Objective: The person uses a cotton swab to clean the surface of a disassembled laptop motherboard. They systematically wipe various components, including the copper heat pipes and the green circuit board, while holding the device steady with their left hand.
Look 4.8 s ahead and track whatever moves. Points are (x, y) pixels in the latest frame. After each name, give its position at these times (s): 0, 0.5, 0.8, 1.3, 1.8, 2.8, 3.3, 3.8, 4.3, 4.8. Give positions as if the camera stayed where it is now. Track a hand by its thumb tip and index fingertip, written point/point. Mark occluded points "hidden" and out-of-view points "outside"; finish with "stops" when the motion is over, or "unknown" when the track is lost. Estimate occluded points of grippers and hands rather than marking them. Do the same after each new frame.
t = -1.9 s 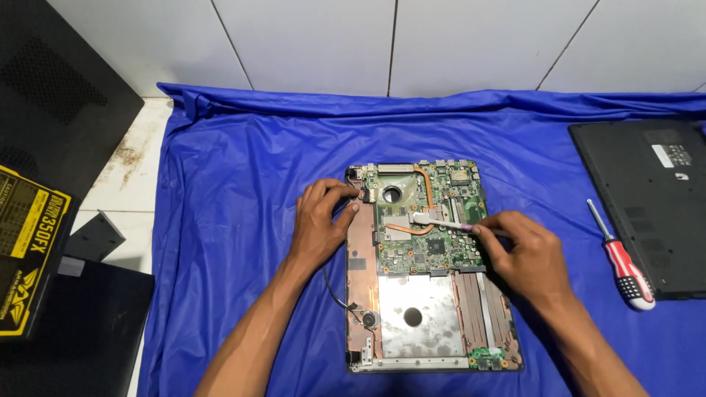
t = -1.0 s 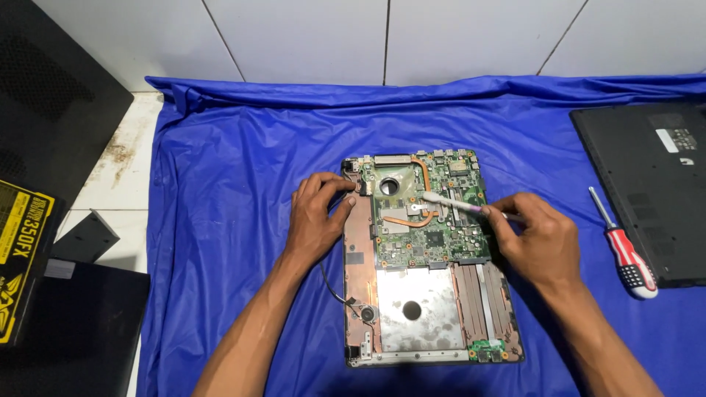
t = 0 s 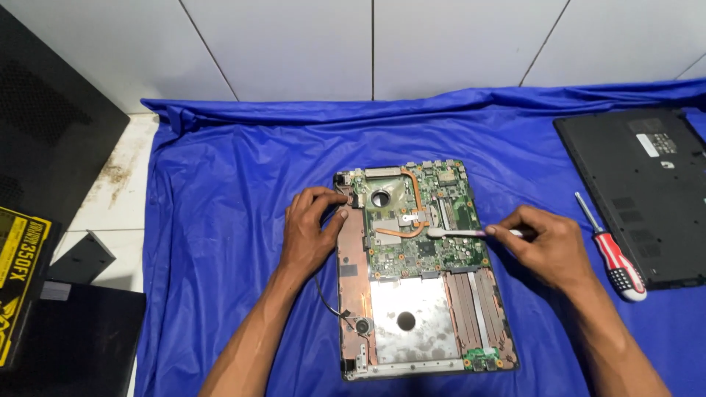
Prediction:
white and purple toothbrush: (473, 233) (492, 245) (498, 240) (498, 249) (501, 247) (514, 233) (498, 235) (476, 233) (476, 226) (476, 223)
right hand: (489, 231)/(500, 234) (513, 220)/(531, 237) (525, 213)/(541, 234) (519, 218)/(536, 235) (521, 214)/(538, 232) (539, 204)/(551, 225) (520, 207)/(539, 227) (487, 237)/(497, 230) (490, 227)/(500, 228) (489, 225)/(498, 226)

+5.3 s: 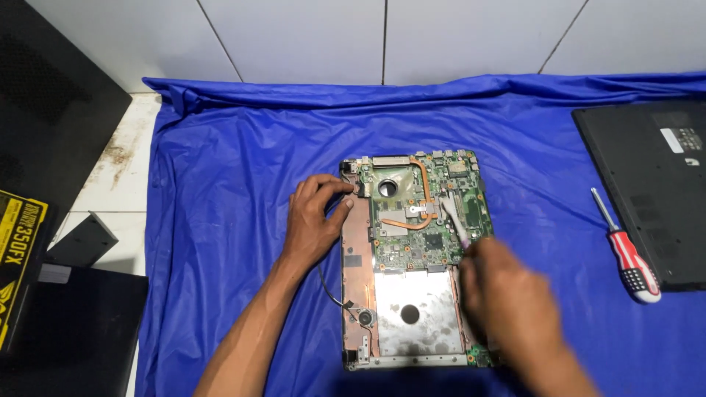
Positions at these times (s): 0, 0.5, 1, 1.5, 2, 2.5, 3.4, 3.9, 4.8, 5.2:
white and purple toothbrush: (461, 235) (452, 266) (505, 168) (492, 172) (489, 186) (491, 181) (481, 188) (477, 209) (459, 216) (456, 217)
right hand: (467, 266)/(476, 260) (448, 306)/(459, 297) (532, 180)/(527, 167) (533, 186)/(520, 176) (526, 180)/(530, 177) (528, 192)/(534, 170) (510, 201)/(503, 190) (481, 234)/(490, 213) (486, 235)/(483, 222) (487, 221)/(486, 213)

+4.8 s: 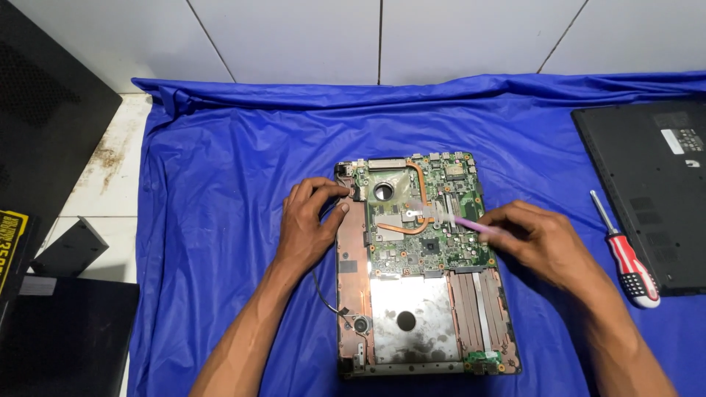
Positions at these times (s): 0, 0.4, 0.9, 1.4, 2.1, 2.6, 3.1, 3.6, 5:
white and purple toothbrush: (455, 219) (452, 221) (451, 223) (428, 237) (401, 248) (405, 251) (398, 248) (406, 242) (419, 240)
right hand: (482, 239)/(479, 226) (483, 225)/(482, 217) (476, 223)/(481, 222) (455, 240)/(454, 235) (420, 258)/(417, 255) (422, 259)/(421, 257) (414, 260)/(416, 257) (425, 257)/(428, 251) (453, 246)/(439, 233)

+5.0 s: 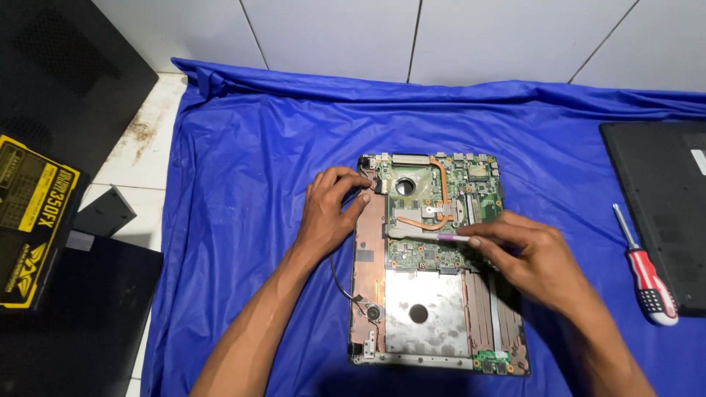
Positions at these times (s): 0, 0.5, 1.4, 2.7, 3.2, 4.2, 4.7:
white and purple toothbrush: (440, 236) (453, 254) (496, 250) (563, 277) (559, 273) (546, 276) (579, 272)
right hand: (474, 244)/(460, 230) (488, 246)/(472, 240) (535, 248)/(521, 243) (598, 304)/(587, 289) (587, 297)/(583, 285) (577, 298)/(575, 283) (610, 297)/(610, 285)

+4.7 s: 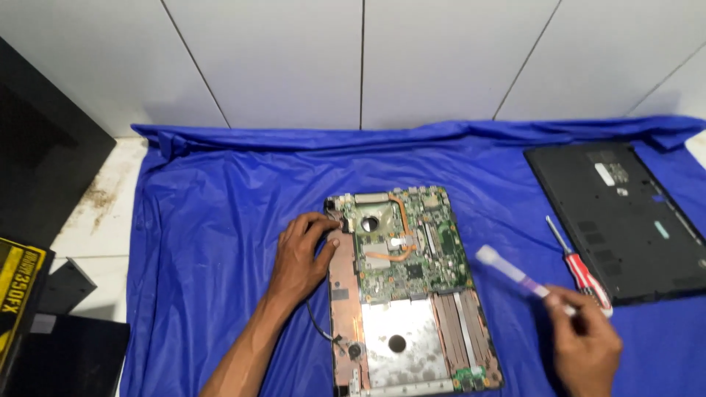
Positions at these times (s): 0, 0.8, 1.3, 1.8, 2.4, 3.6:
white and purple toothbrush: (525, 281) (485, 241) (483, 252) (487, 253) (474, 261) (469, 254)
right hand: (553, 299)/(551, 289) (495, 222)/(510, 233) (494, 228)/(510, 243) (508, 228)/(518, 245) (493, 234)/(503, 252) (485, 244)/(494, 251)

